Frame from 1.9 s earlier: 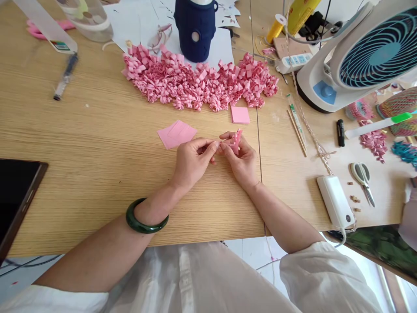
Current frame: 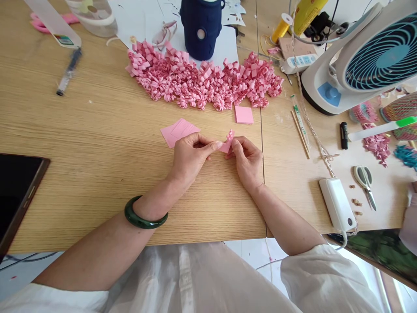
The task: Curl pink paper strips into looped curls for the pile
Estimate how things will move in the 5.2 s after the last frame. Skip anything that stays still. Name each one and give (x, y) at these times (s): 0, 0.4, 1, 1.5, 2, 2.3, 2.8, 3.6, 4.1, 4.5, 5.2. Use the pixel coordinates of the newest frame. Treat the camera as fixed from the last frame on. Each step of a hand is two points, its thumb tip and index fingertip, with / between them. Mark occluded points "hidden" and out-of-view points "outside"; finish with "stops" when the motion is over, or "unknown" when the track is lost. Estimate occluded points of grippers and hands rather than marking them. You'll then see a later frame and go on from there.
pink paper strip with curls: (227, 143) (226, 144) (227, 142) (227, 143) (229, 142) (228, 142) (226, 144) (225, 145) (226, 143) (223, 143) (218, 141)
left hand: (223, 142)/(216, 147) (220, 142)/(215, 147) (213, 127)/(219, 128) (219, 140)/(222, 142) (220, 141)/(223, 143) (220, 141)/(221, 143) (219, 142)/(218, 144) (222, 140)/(217, 144) (222, 139)/(221, 142) (218, 139)/(218, 142) (214, 139)/(213, 134)
right hand: (232, 138)/(228, 149) (227, 140)/(226, 148) (231, 136)/(230, 146) (229, 137)/(230, 146) (224, 144)/(226, 148) (224, 143)/(225, 148) (229, 138)/(227, 146) (228, 139)/(227, 147) (231, 137)/(231, 144) (227, 136)/(226, 144) (219, 129)/(221, 139)

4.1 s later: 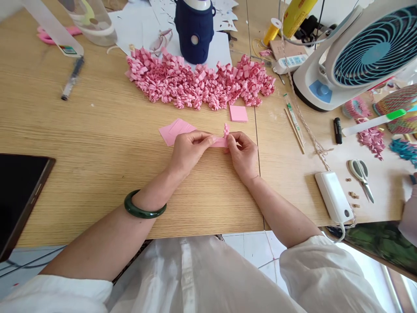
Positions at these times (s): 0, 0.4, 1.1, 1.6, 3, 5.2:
pink paper strip with curls: (222, 139) (219, 139) (215, 138) (218, 134) (230, 124) (215, 135)
left hand: (218, 136)/(217, 138) (215, 136)/(215, 138) (210, 136)/(209, 132) (204, 133)/(201, 139) (206, 143)/(205, 153) unknown
right hand: (226, 133)/(226, 141) (222, 132)/(222, 141) (215, 127)/(217, 137) (219, 119)/(225, 132) (233, 119)/(237, 128) (221, 127)/(222, 137)

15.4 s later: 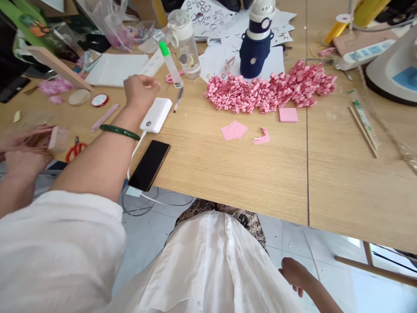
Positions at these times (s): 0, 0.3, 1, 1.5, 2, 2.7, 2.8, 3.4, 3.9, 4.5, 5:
pink paper strip with curls: (263, 137) (263, 137) (262, 139) (264, 138) (265, 138) (268, 133) (268, 132) (270, 128) (268, 130) stops
thin wooden toothpick: hidden hidden hidden (262, 127) (263, 130) (264, 135) (265, 133) (264, 129) hidden hidden hidden
left hand: (162, 86)/(153, 86) (239, 101)/(247, 94) (251, 127)/(256, 123) (258, 136)/(263, 127) (258, 138)/(265, 131) (266, 136)/(265, 136) (265, 134)/(265, 136) (263, 129)/(266, 129) (262, 131)/(265, 136) (262, 132)/(264, 137) (261, 133)/(261, 137)
right hand: (275, 276)/(289, 290) (298, 219)/(298, 232) (273, 131)/(267, 131) (265, 136)/(265, 130) (268, 134)/(267, 134) (271, 130)/(272, 129) (270, 130)/(274, 123) (267, 130)/(267, 137) (264, 132)/(264, 138) stops

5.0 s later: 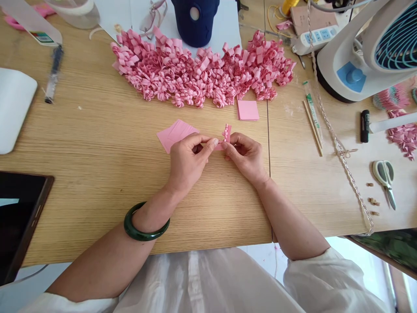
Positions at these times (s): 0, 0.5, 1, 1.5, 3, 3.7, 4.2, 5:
left hand: (217, 140)/(218, 146) (218, 139)/(218, 147) (217, 140)/(216, 147) (219, 140)/(217, 143) (215, 137)/(219, 138) (217, 140)/(221, 145) (218, 143)/(217, 148) (221, 143)/(217, 149)

